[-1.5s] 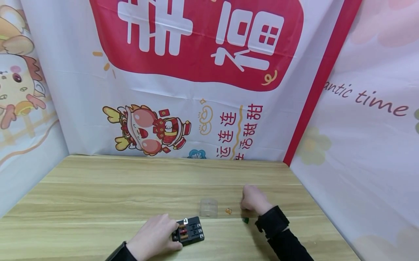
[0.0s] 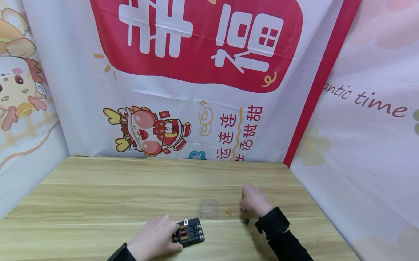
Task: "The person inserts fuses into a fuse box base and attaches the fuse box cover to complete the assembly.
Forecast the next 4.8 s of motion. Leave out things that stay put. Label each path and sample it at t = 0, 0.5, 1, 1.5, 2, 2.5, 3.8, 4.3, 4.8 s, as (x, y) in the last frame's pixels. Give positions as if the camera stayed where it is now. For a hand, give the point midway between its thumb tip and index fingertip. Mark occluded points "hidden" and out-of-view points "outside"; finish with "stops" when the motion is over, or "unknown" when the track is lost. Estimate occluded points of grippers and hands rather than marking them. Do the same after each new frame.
dark green blade fuse: (243, 210) hidden hidden hidden hidden hidden (233, 198) (229, 200) (221, 203)
right hand: (243, 204) (244, 201) (244, 202) (244, 201) (242, 201) (239, 200) (233, 198) (229, 199) (220, 202)

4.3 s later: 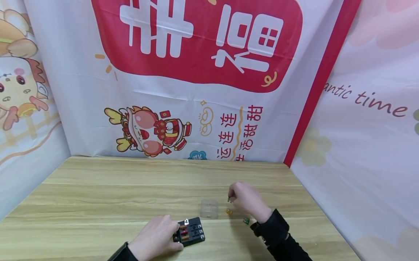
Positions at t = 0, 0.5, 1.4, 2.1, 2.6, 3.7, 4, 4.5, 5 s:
dark green blade fuse: (229, 199) (221, 202) (203, 209) (194, 217) (192, 220) hidden hidden hidden hidden
right hand: (229, 198) (220, 202) (201, 207) (192, 216) (190, 219) (188, 222) stops

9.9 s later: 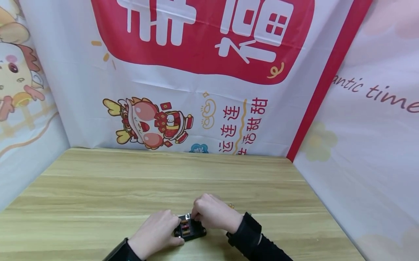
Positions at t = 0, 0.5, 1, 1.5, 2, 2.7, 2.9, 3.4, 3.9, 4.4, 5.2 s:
right hand: (191, 218) (192, 217) (191, 217) (193, 217) (194, 216) (214, 197) (217, 197) (225, 200) (228, 201) (229, 203) (228, 206)

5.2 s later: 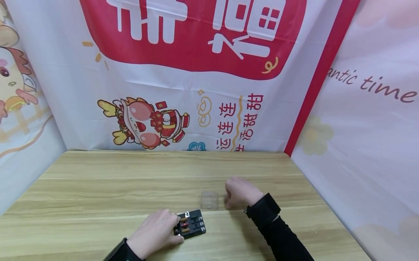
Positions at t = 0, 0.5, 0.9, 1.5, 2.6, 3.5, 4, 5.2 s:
right hand: (227, 202) (226, 202) (226, 202) (228, 201) (228, 194) (228, 192) (224, 192) (208, 201)

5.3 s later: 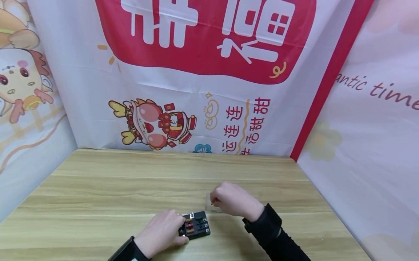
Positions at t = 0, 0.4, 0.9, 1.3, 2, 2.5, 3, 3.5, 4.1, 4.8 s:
orange blade fuse: (212, 204) (208, 209) (205, 212) (203, 216) (199, 220) hidden hidden hidden hidden hidden
right hand: (212, 203) (205, 206) (202, 209) (200, 213) (199, 219) stops

